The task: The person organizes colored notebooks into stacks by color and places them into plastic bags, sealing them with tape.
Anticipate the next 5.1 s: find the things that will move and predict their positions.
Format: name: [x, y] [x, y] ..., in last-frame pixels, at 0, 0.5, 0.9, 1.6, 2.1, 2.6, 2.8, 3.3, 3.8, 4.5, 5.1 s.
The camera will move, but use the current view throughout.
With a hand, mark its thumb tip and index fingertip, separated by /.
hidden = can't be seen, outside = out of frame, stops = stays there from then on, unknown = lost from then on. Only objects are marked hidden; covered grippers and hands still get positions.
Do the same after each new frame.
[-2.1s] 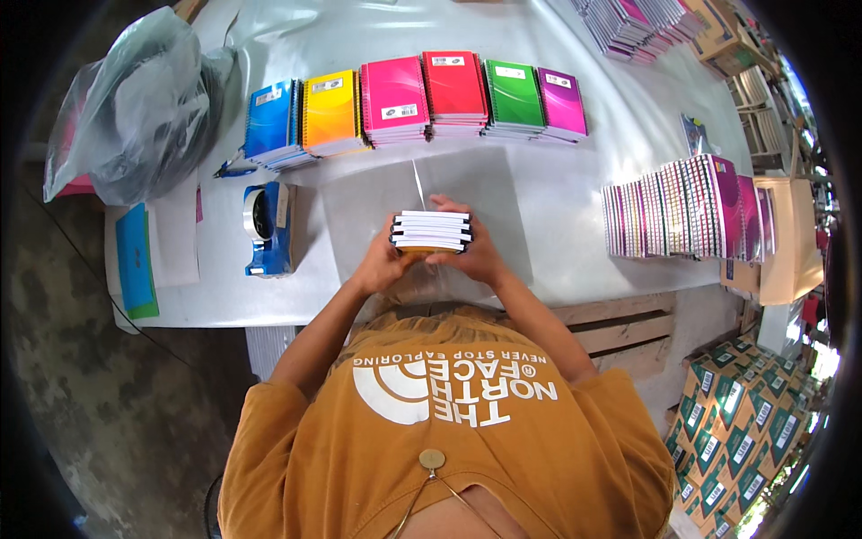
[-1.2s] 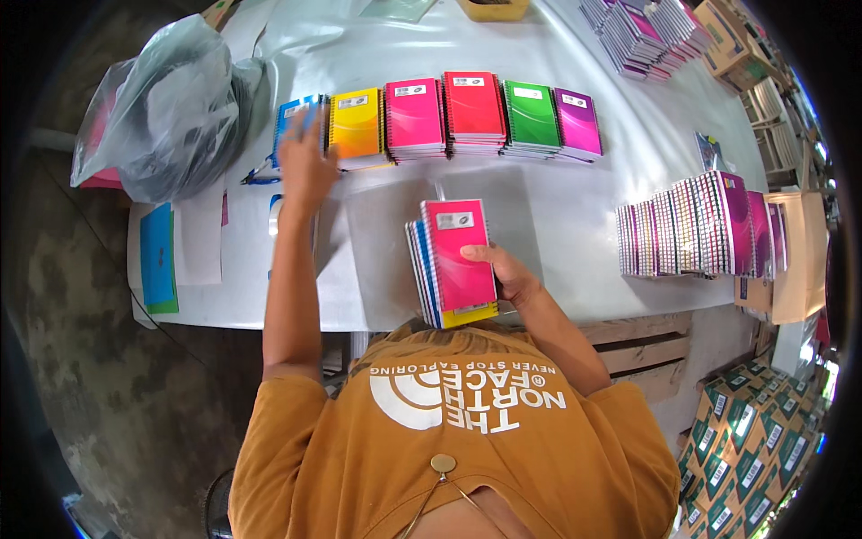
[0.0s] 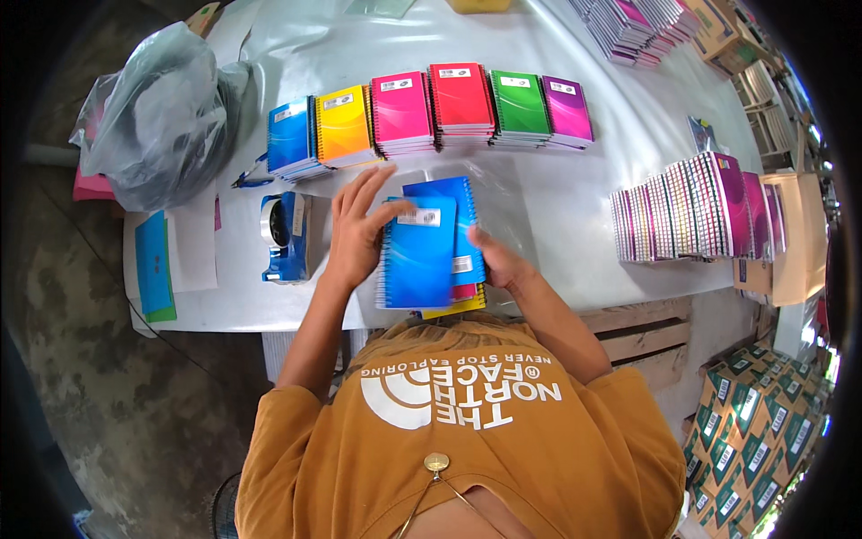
stack of assorted spiral notebooks: [438, 256] [429, 257] [426, 268] [448, 269] [413, 238] [427, 240] stops
clear plastic wrapping sheet: [438, 236] [438, 236] [438, 236] [438, 236] [438, 236] [438, 236] [438, 236] [438, 236] [434, 249] [419, 252] [440, 248]
left hand: [387, 217]/[401, 192] [423, 285]/[399, 230] [430, 282]/[411, 244] [439, 283]/[432, 247] [435, 277]/[421, 245] [434, 264]/[424, 259] [427, 260]/[393, 247] [413, 229]/[388, 200] [380, 255]/[353, 240] [395, 266]/[384, 267] [416, 257]/[405, 265]
right hand: [459, 229]/[432, 225] [427, 294]/[435, 225] [430, 280]/[438, 236] [453, 274]/[458, 244] [460, 288]/[463, 228] [469, 290]/[484, 226] [481, 272]/[493, 221] [447, 232]/[461, 200] [499, 232]/[510, 225] [448, 248]/[475, 212] [491, 216]/[497, 219]

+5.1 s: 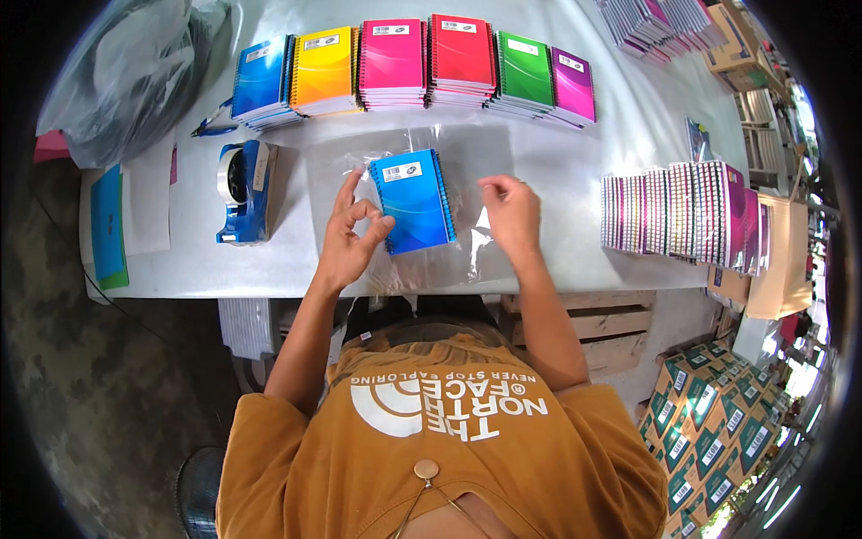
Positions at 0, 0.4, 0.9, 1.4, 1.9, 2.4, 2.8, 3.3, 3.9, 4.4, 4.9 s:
stack of assorted spiral notebooks: [412, 202] [404, 201] [400, 208] [403, 207] [411, 207] [412, 205] [412, 206] [411, 208] [402, 168] [404, 186] [405, 188]
clear plastic wrapping sheet: [418, 213] [403, 212] [400, 215] [402, 212] [403, 213] [398, 217] [392, 221] [407, 223] [399, 208] stops
left hand: [391, 220]/[377, 229] [415, 224]/[405, 225] [390, 144]/[388, 126] [395, 215]/[389, 171] [418, 265]/[407, 219] [234, 217]/[238, 216] [234, 266]/[239, 266] [406, 203]/[376, 186] [376, 177]/[372, 147] [272, 134]/[259, 92] [409, 218]/[391, 182]
right hand: [477, 183]/[482, 187] [417, 218]/[427, 224] [405, 224]/[421, 228] [405, 223]/[417, 227] [412, 220]/[429, 225] [423, 233]/[416, 229] [421, 231]/[403, 183] [415, 232]/[398, 171] [391, 193]/[430, 125] [393, 210]/[427, 145] [421, 165]/[431, 137]

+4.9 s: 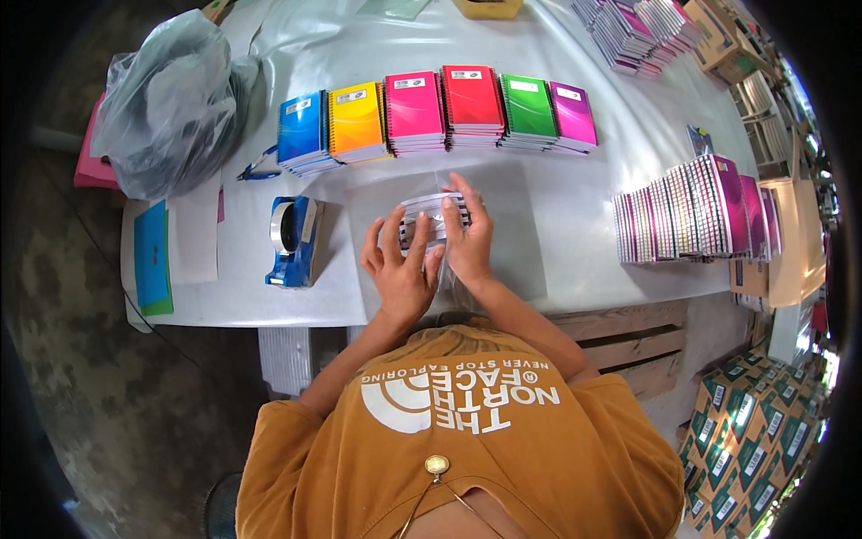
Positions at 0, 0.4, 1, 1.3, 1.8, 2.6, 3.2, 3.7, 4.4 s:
stack of assorted spiral notebooks: [434, 221] [433, 214] [426, 216] [431, 218] [432, 216] [424, 222] [438, 210] [439, 205] [417, 210]
clear plastic wrapping sheet: [434, 232] [432, 225] [428, 234] [430, 238] [430, 235] [426, 236] [442, 222] [440, 214] [417, 214]
left hand: [439, 248]/[421, 217] [461, 273]/[419, 203] [420, 270]/[426, 252] [266, 261]/[278, 265] [269, 302]/[270, 303] [420, 253]/[411, 272] [407, 231]/[405, 203] [433, 243]/[404, 190] [354, 188]/[337, 154]
right hand: [446, 201]/[452, 176] [427, 250]/[433, 206] [437, 236]/[433, 217] [441, 237]/[434, 236] [445, 235]/[440, 235] [438, 257]/[424, 210] [448, 218]/[454, 173] [452, 235]/[456, 169] [405, 239]/[442, 167]

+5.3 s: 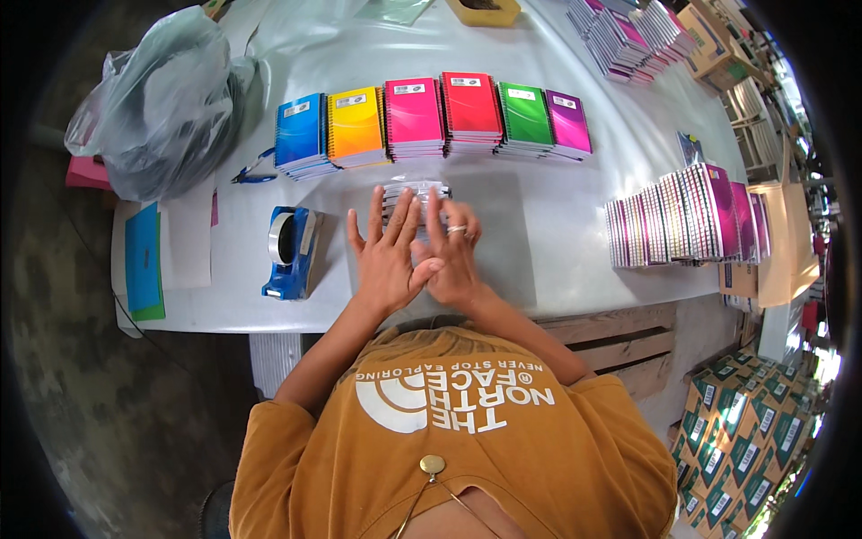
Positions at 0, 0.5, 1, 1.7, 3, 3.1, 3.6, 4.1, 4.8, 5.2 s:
stack of assorted spiral notebooks: [415, 209] [418, 211] [420, 207] [398, 211] [410, 214] [417, 219] [608, 225] [598, 219] stops
clear plastic wrapping sheet: [415, 209] [414, 205] [416, 207] [412, 206] [407, 211] [407, 217] [595, 224] hidden hidden hidden
pair of purple spiral notebooks: [568, 121] [568, 121] [568, 121] [568, 121] [568, 121] [568, 121] [568, 121] [564, 122] [428, 245] [436, 243]
left hand: [439, 248]/[419, 202] [396, 133]/[397, 126] [409, 218]/[425, 203] [302, 275]/[269, 259] [394, 242]/[377, 254] [386, 246]/[368, 239] unknown
right hand: [415, 242]/[433, 196] [415, 236]/[411, 211] [427, 222]/[436, 195] [427, 224]/[423, 224] [422, 245]/[408, 214] [411, 231]/[410, 203] [593, 279]/[596, 250] [566, 130]/[589, 132] [450, 241]/[463, 223] [525, 117]/[554, 114]

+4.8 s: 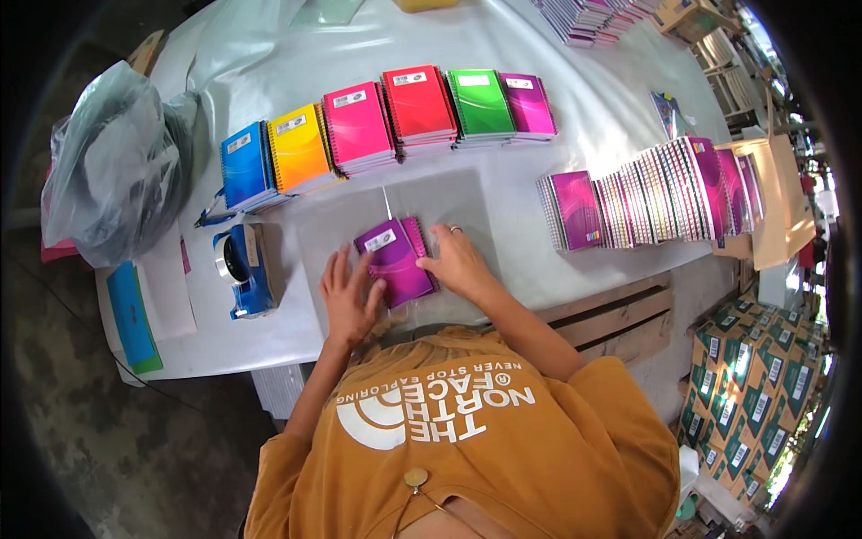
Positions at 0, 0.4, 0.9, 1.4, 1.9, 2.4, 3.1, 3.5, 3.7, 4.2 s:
pair of green spiral notebooks: [481, 102] [487, 93] [375, 212] [352, 289] [352, 289] [352, 289] [352, 289] [352, 289] hidden hidden
pair of red spiral notebooks: [419, 101] [419, 101] [419, 101] [420, 93] [392, 216] [369, 262] [397, 261] [397, 261] hidden hidden
pair of pink spiral notebooks: [358, 124] [358, 124] [358, 124] [358, 124] [358, 124] [358, 124] [357, 114] [352, 157] [390, 256] [393, 254]
left hand: [376, 281]/[358, 250] [426, 172]/[427, 133] [301, 197]/[311, 189] [397, 217]/[366, 183] [321, 252]/[318, 226] [301, 266]/[308, 241] [367, 138]/[360, 128] [355, 219]/[353, 183] [406, 302]/[393, 274] [311, 169]/[304, 151]
right hand: [419, 249]/[431, 227] [482, 101]/[513, 93] [433, 197]/[431, 200] [434, 106]/[461, 90] [413, 253]/[399, 224] [423, 237]/[419, 221] [391, 101]/[392, 107] [404, 137]/[385, 134] [429, 251]/[438, 233] [428, 264]/[442, 255]

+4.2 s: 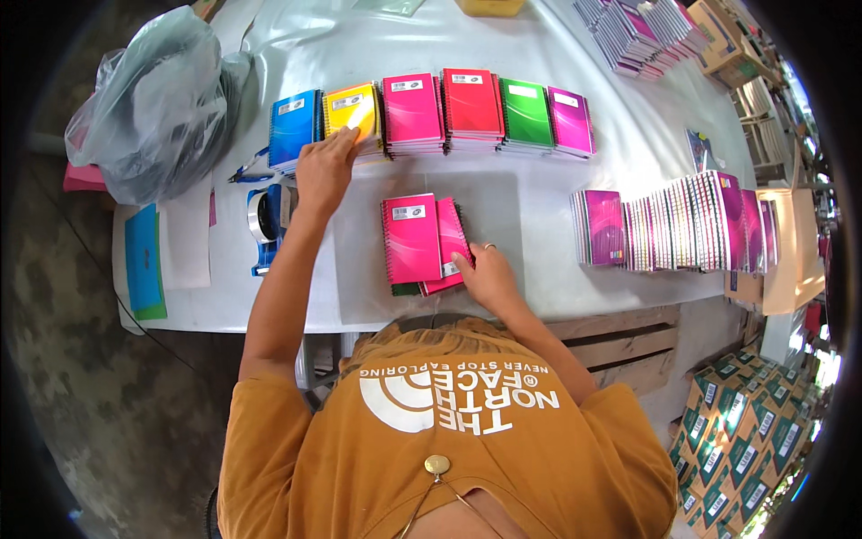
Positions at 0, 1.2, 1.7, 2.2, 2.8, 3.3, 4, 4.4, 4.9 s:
pair of pink spiral notebooks: [423, 241] [414, 199] hidden hidden hidden hidden hidden hidden hidden
yellow spiral notebook: [352, 119] [420, 246] [406, 252] [390, 258] [371, 121] stops
stack of assorted spiral notebooks: hidden [434, 250] [435, 262] [437, 241] [429, 240] [441, 223] [425, 253] [428, 266] [423, 241]
blue spiral notebook: [294, 128] [294, 128] [294, 128] [294, 128] [295, 122] [403, 174] hidden hidden [421, 240]
left hand: [359, 145]/[354, 126] [414, 261]/[390, 225] [435, 290]/[413, 225] [383, 258]/[372, 205] [326, 148]/[293, 115] [393, 246]/[398, 215] [423, 280]/[403, 227] [411, 278]/[411, 242] [421, 273]/[391, 257]
right hand: [455, 257]/[469, 252] [428, 233]/[440, 217] [431, 303]/[453, 223] [428, 279]/[456, 219] [423, 270]/[449, 220] [447, 207]/[451, 187] [420, 288]/[439, 223] [433, 277]/[444, 232] [437, 274]/[463, 249]

